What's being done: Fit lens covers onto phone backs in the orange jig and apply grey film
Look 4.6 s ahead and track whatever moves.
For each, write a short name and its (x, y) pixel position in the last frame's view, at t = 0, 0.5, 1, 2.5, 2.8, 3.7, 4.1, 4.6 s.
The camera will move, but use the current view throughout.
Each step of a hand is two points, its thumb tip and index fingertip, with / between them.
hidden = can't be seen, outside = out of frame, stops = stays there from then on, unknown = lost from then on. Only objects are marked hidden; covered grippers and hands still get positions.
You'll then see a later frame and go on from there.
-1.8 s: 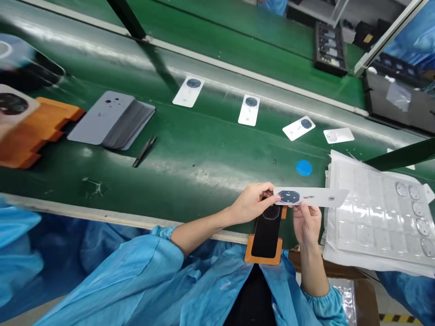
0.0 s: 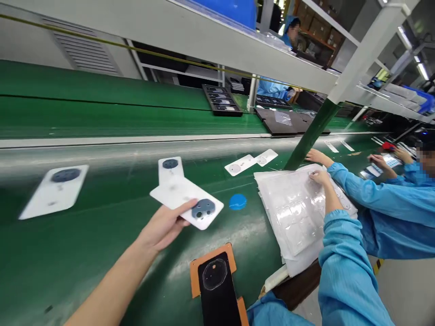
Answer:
white phone back panel: (186, 201) (191, 216) (152, 230) (221, 237) (225, 234) (177, 227) (237, 298) (240, 291)
round camera lens cover: hidden hidden (278, 197) (208, 275) (208, 275) (208, 275) hidden hidden
left hand: (204, 200)/(199, 194) (192, 226)/(192, 212) (155, 237)/(151, 227) (205, 251)/(212, 228) (207, 260)/(207, 230) (144, 249)/(163, 232) (199, 313)/(213, 281) (206, 304)/(220, 280)

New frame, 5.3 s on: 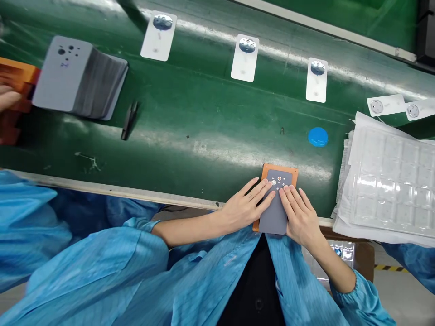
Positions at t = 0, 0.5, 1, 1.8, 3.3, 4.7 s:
white phone back panel: (276, 204) (315, 203) (334, 185) (353, 73) stops
white phone back panel: (317, 80) (317, 80) (317, 80) (334, 82) (264, 109) (244, 121)
round camera lens cover: hidden hidden (304, 178) (342, 83) stops
left hand: (260, 204)/(276, 194) (277, 193)/(280, 172) (291, 175)/(291, 179) (272, 133)/(271, 138) (259, 119)/(257, 110) (258, 135)/(265, 141)
right hand: (291, 213)/(281, 191) (313, 204)/(311, 194) (307, 180)/(305, 175) (320, 100)/(344, 94) unknown

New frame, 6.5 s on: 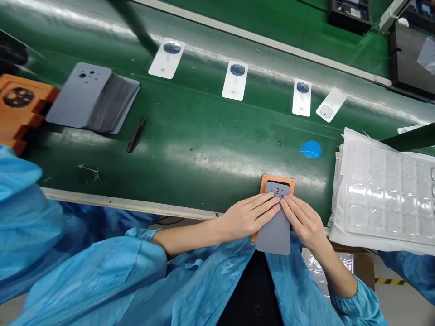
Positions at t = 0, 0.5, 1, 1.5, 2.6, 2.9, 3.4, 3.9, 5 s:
white phone back panel: (275, 218) (275, 213) (275, 211) (297, 214) (304, 142) (272, 159) (235, 174) (311, 177) (331, 107)
white phone back panel: (302, 97) (302, 97) (302, 97) (302, 97) (302, 97) (302, 97) (302, 97) (302, 97) (344, 83)
round camera lens cover: hidden hidden hidden hidden (286, 155) hidden hidden hidden (322, 110)
left hand: (268, 215)/(279, 208) (264, 210)/(274, 199) (261, 213)/(274, 203) (269, 206)/(275, 180) (279, 164)/(278, 164) (268, 162)/(269, 157) (260, 176)/(272, 175) (274, 170)/(279, 169) (265, 147)/(264, 130)
right hand: (289, 213)/(279, 202) (288, 210)/(278, 192) (288, 222)/(281, 199) (298, 208)/(290, 197) (288, 163)/(296, 155) (287, 166)/(282, 165) (286, 181)/(281, 181) (287, 175)/(285, 173) (339, 98)/(340, 103)

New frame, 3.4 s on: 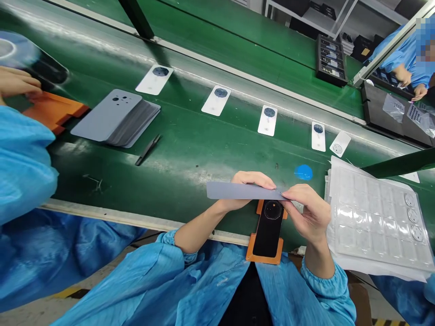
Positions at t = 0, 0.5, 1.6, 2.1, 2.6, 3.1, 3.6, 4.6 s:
white phone back panel: (246, 191) (305, 196) (324, 141) stops
white phone back panel: (318, 136) (318, 136) (328, 126) (309, 133) (285, 143) (251, 157) (255, 162) (294, 183)
round camera lens cover: hidden hidden hidden hidden (431, 221) (274, 211) (272, 210) (278, 207)
left hand: (264, 193)/(273, 193) (275, 189)/(279, 188) (266, 169)/(265, 155) unknown
right hand: (285, 199)/(282, 198) (284, 194)/(283, 192) (325, 134)/(326, 137) (426, 197)/(421, 207) outside/(434, 217) (276, 204)/(281, 214) (277, 206)/(282, 218) (287, 188)/(285, 186)

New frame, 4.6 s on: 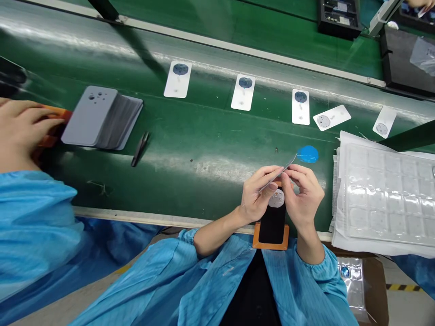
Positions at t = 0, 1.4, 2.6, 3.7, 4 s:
white phone back panel: (279, 174) (263, 211) (274, 219) (311, 198) (311, 194)
round camera lens cover: (276, 197) hidden hidden (300, 199) (297, 196)
left hand: (273, 185)/(282, 170) (255, 204)/(269, 193) (263, 217)/(273, 205) (288, 205)/(287, 203) (285, 200)/(286, 205)
right hand: (285, 175)/(283, 173) (312, 185)/(310, 175) (288, 216)/(276, 198) (314, 199)/(311, 199) (309, 198)/(308, 197)

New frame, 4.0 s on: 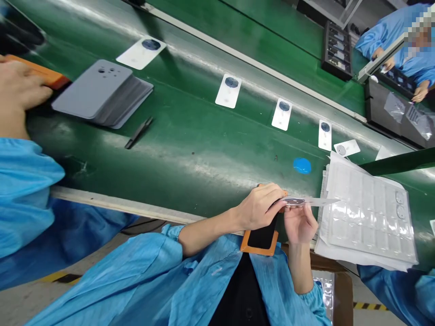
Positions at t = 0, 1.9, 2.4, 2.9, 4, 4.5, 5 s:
white phone back panel: (306, 200) (336, 135) stops
white phone back panel: (325, 135) hidden (293, 157) (246, 148) (273, 181) (286, 191) (247, 161)
round camera lens cover: (294, 200) (333, 139) stops
round camera lens cover: (401, 212) hidden hidden (344, 197) (273, 201) stops
right hand: (302, 204)/(301, 203) (405, 193)/(402, 197) unknown

